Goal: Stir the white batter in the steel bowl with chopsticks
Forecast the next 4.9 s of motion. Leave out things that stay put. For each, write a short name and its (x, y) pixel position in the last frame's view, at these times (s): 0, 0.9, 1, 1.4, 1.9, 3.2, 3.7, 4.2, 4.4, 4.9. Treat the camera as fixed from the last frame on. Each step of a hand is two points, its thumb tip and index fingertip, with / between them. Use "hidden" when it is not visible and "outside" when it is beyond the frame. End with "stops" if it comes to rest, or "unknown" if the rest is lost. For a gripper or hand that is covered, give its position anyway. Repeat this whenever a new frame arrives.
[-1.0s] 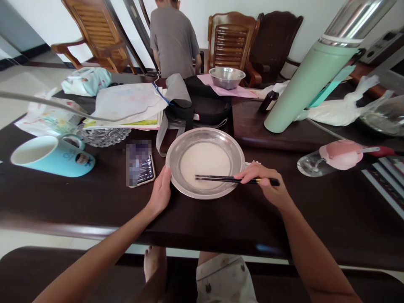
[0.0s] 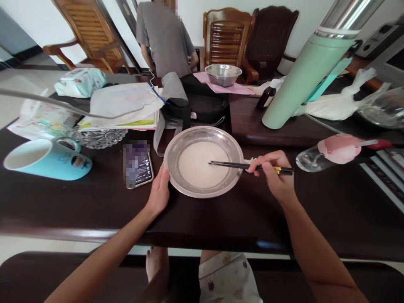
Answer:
pair of black chopsticks: (251, 167) (243, 175) (231, 173) (231, 174) (239, 169) (242, 176) (235, 177) (239, 173) (240, 174) (235, 177)
left hand: (167, 166)/(174, 155) (167, 167)/(174, 155) (167, 167)/(174, 155) (168, 166)/(174, 155) (167, 166)/(175, 155) (168, 166)/(177, 156) (164, 167)/(166, 169) (164, 170)/(165, 174) (163, 168)/(162, 170) (165, 157)/(166, 167)
right hand: (256, 164)/(256, 167) (256, 166)/(248, 176) (246, 172)/(241, 177) (245, 173)/(241, 178) (249, 169)/(243, 176) (252, 169)/(244, 181) (247, 173)/(241, 184) stops

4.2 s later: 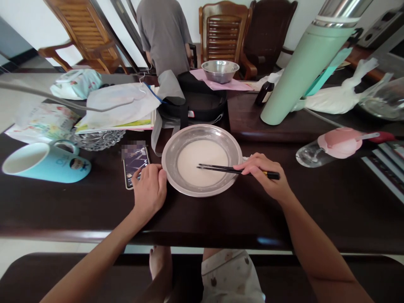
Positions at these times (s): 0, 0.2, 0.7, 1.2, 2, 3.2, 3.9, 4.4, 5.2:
pair of black chopsticks: (238, 171) (238, 172) (233, 175) (239, 165) (236, 166) (234, 166) (230, 171) (235, 166) (238, 165)
left hand: (162, 170)/(164, 174) (162, 168)/(161, 170) (163, 157)/(165, 167) (163, 161)/(164, 172) (162, 161)/(171, 154) stops
right hand: (247, 169)/(242, 179) (247, 169)/(243, 180) (245, 171)/(240, 181) (248, 165)/(241, 173) (246, 168)/(237, 172) (244, 169)/(235, 171) (243, 172)/(232, 173) (244, 170)/(233, 169) (246, 168)/(236, 170)

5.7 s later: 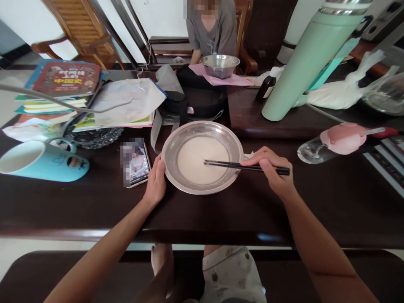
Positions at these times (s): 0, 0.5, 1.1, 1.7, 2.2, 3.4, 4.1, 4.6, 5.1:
pair of black chopsticks: (247, 167) (238, 172) (241, 164) (239, 172) (232, 170) (238, 171) (246, 168) (238, 172) (234, 169)
right hand: (254, 161)/(240, 166) (250, 165)/(237, 171) (250, 164)/(237, 167) (252, 166)/(236, 169) (245, 169)/(232, 170) (252, 165)/(237, 170) (256, 161)/(240, 166) (252, 166)/(237, 171) (248, 167)/(235, 170)

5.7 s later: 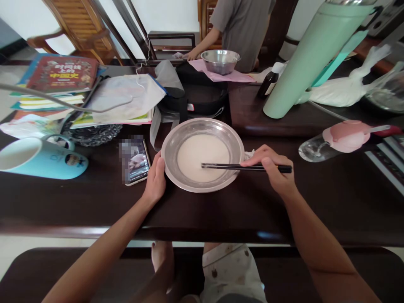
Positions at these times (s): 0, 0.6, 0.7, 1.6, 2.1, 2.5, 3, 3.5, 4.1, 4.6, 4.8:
pair of black chopsticks: (246, 167) (234, 163) (244, 162) (241, 170) (235, 164) (237, 161) (248, 165) (239, 170) (238, 160) (246, 163) (231, 168)
right hand: (257, 159)/(240, 165) (245, 165)/(234, 166) (254, 160)/(239, 163) (254, 163)/(238, 167) (249, 165)/(236, 167) (249, 163)/(236, 166) (257, 159)/(241, 164) (253, 163)/(236, 167) (250, 162)/(236, 162) (257, 158)/(241, 162) (246, 168)/(233, 169)

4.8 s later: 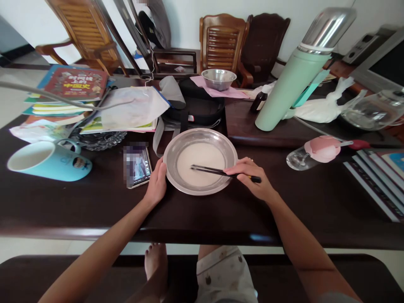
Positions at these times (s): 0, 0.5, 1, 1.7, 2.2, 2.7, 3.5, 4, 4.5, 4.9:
pair of black chopsticks: (226, 173) (227, 169) (237, 170) (228, 168) (235, 169) (240, 174) (238, 170) (234, 174) (226, 173) (227, 172)
right hand: (239, 173)/(228, 174) (239, 172)/(229, 173) (246, 167)/(233, 171) (238, 172)/(228, 173) (244, 168)/(232, 172) (250, 167)/(236, 173) (246, 168)/(233, 170) (246, 169)/(232, 172) (240, 173)/(227, 174) (241, 174)/(227, 173)

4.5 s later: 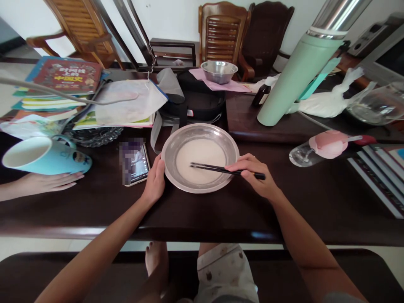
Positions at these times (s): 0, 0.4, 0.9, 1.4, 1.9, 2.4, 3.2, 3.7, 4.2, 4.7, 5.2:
pair of black chopsticks: (227, 170) (228, 169) (228, 165) (238, 168) (236, 172) (227, 173) (227, 173) (228, 167) (237, 168) (236, 173) (228, 171)
right hand: (242, 170)/(228, 171) (243, 171)/(228, 170) (241, 171)/(229, 170) (249, 165)/(234, 169) (250, 167)/(233, 171) (243, 172)/(229, 173) (242, 174)/(229, 175) (242, 172)/(230, 173) (250, 168)/(233, 170) (252, 168)/(233, 172) (244, 172)/(230, 173)

